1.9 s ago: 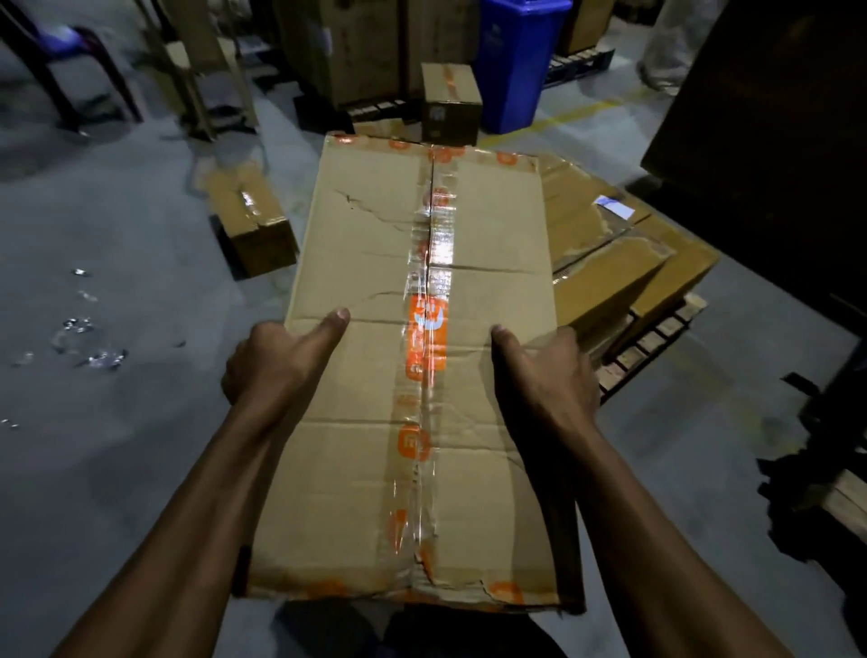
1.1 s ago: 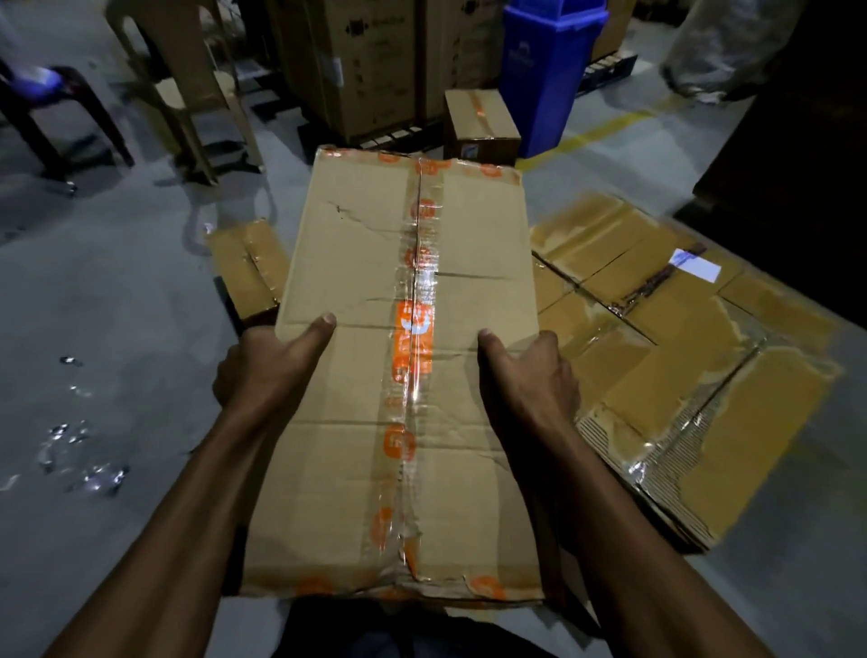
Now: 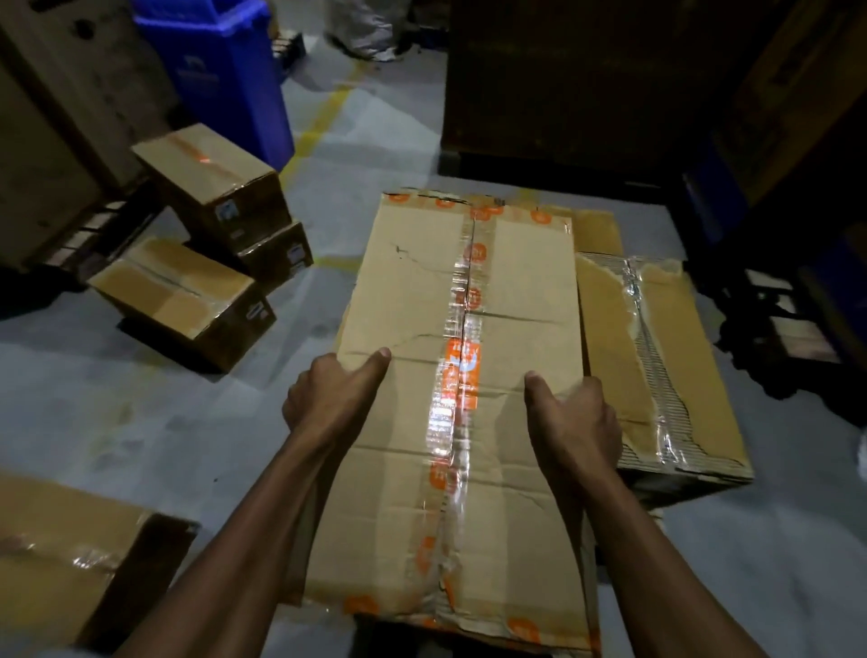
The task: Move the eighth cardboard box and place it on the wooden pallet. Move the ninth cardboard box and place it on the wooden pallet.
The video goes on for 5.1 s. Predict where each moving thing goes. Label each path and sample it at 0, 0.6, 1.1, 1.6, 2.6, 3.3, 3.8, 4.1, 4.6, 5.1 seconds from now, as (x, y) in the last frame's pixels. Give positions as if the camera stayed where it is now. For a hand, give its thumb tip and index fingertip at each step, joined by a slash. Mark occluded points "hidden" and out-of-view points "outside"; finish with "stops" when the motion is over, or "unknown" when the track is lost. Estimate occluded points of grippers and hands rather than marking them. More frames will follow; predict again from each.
pale cardboard box with orange-logo tape: (458, 400) (493, 370) (500, 363) (508, 364) (512, 349) stops
left hand: (382, 341)/(350, 370) (459, 312)/(429, 332) (465, 316)/(439, 331) (474, 341)/(453, 341) (455, 452)/(439, 395) (454, 450)/(443, 406) (438, 407)/(418, 391) (341, 424)/(321, 414) (73, 529)/(66, 533) outside
right hand: (535, 369)/(567, 385) (559, 333)/(587, 346) (555, 333)/(583, 342) (544, 370)/(569, 350) (561, 467)/(558, 415) (561, 467)/(555, 415) (498, 414)/(500, 399) (406, 394)/(409, 370) (163, 454)/(192, 418) outside/(23, 421)

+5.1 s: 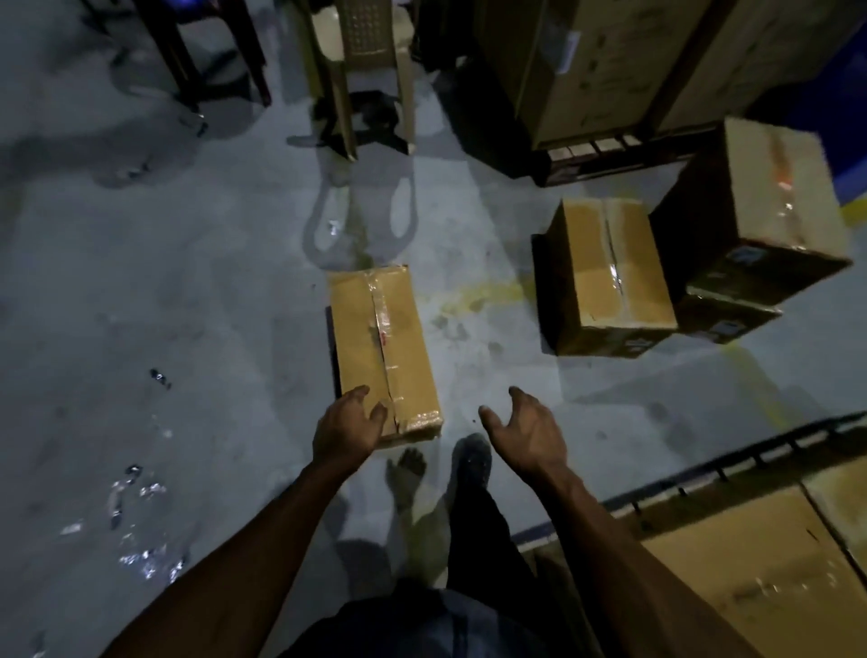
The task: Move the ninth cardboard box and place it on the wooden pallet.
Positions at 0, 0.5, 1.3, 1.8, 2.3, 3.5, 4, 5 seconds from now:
brown cardboard box with clear tape and a small red mark: (383, 353) (383, 353) (390, 363) (395, 357) (448, 331) (608, 477) outside outside
left hand: (384, 401)/(363, 390) (359, 324)/(350, 333) (361, 350)/(351, 355) (367, 342)/(358, 347) (422, 279)/(404, 297) (642, 378)/(587, 370) outside/(711, 647) outside/(804, 607)
right hand: (485, 404)/(517, 386) (438, 308)/(462, 300) (395, 339)/(422, 342) (407, 336)/(431, 342) (468, 308)/(491, 330) (702, 554)/(710, 631) outside outside

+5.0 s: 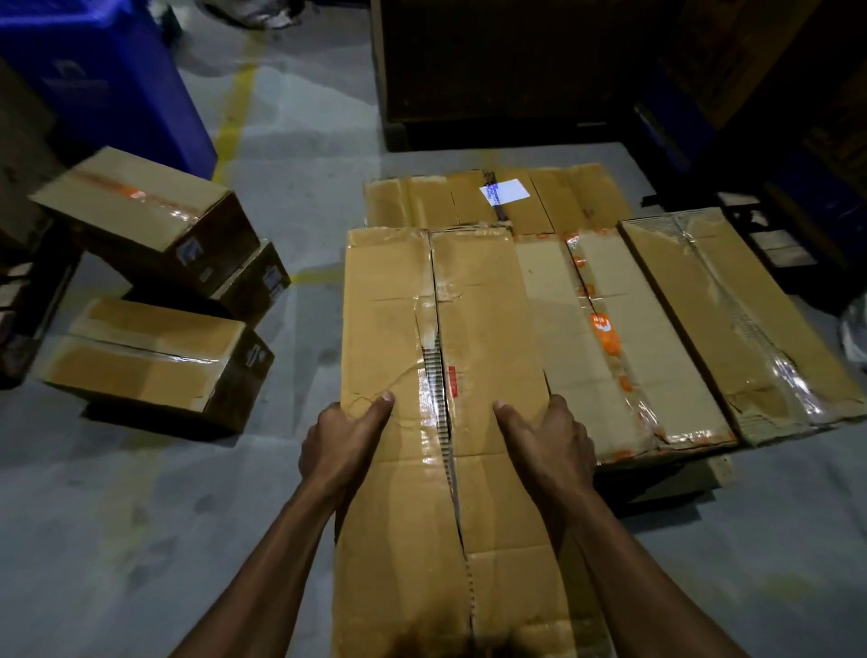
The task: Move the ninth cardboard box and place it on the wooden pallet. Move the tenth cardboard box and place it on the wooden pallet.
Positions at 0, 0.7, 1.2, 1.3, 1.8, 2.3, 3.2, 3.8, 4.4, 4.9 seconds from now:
brown cardboard box with clear tape and a small red mark: (447, 441) (444, 407) (438, 405) (441, 401) (450, 359) (453, 347) (451, 353) (474, 331) stops
left hand: (388, 390)/(369, 415) (429, 340)/(410, 357) (424, 360)/(410, 362) (422, 359)/(405, 362) (458, 469)/(408, 419) (446, 505)/(417, 444) (442, 508)/(415, 445) (422, 527)/(398, 495) outside/(144, 652) (28, 538)/(14, 528)
right hand: (497, 398)/(534, 406) (515, 344)/(546, 334) (508, 367)/(544, 341) (508, 372)/(543, 343) (528, 469)/(550, 414) (553, 489)/(552, 427) (554, 489)/(549, 434) (527, 528)/(531, 511) (290, 615)/(307, 571) (147, 467)/(184, 433)

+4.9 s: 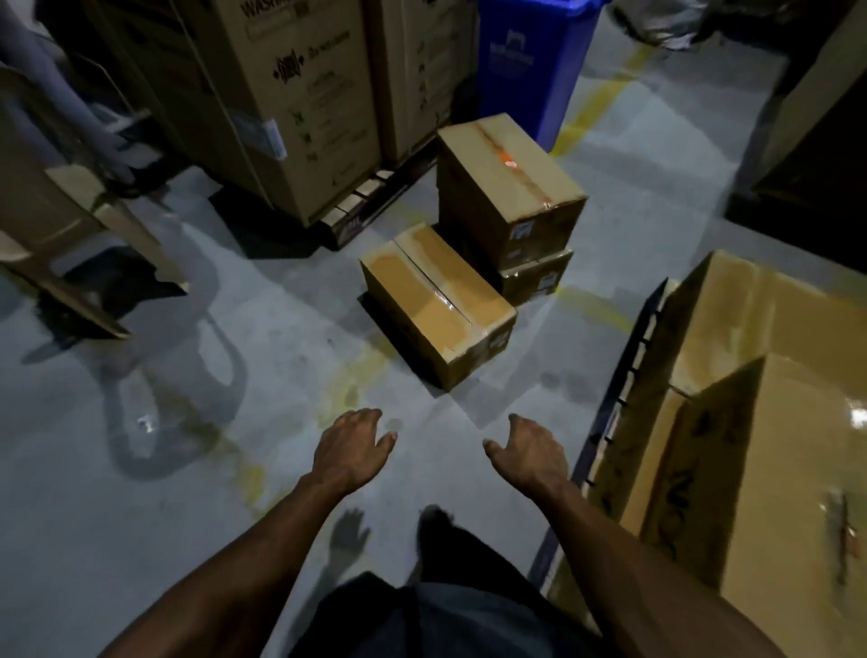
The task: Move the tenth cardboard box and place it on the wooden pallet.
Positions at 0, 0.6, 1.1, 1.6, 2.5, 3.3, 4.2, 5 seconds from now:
pale cardboard box with orange-logo tape: (509, 186) (509, 186) (509, 186) (509, 186) (511, 180) (604, 99) (809, 58) outside
left hand: (391, 429)/(376, 406) (390, 257)/(381, 253) (437, 159)/(429, 158) (488, 141)/(473, 154) (493, 174)/(486, 181) (582, 53)/(550, 92) (801, 2)/(744, 34) outside
right hand: (485, 438)/(511, 422) (461, 256)/(487, 255) (490, 159)/(510, 164) (536, 132)/(546, 139) (531, 158)/(548, 166) (649, 70)/(670, 94) outside outside

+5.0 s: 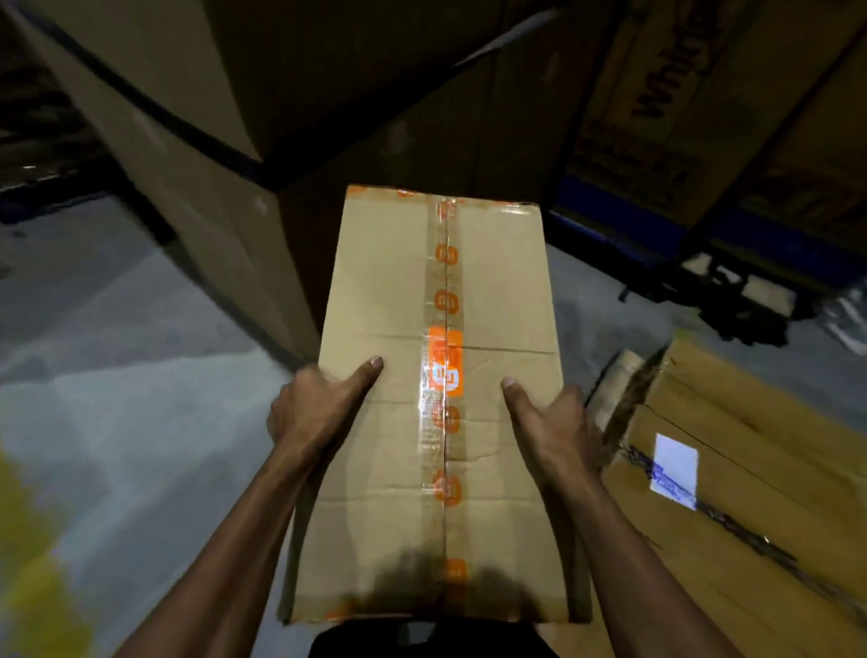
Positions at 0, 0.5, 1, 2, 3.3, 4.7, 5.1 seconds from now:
pale cardboard box with orange-logo tape: (440, 393) (527, 310) (617, 246) (742, 285) (783, 394) (820, 382) (823, 380)
left hand: (377, 356)/(336, 385) (498, 251)/(458, 273) (605, 184)/(563, 199) (781, 222)/(740, 236) (827, 349)/(809, 342) (729, 315)/(765, 317) (741, 310)/(767, 315)
right hand: (509, 374)/(550, 388) (593, 299)/(623, 331) (683, 238)/(701, 274) (796, 283)/(782, 327) (795, 408)/(786, 433) (701, 350)/(742, 390) (706, 350)/(745, 389)

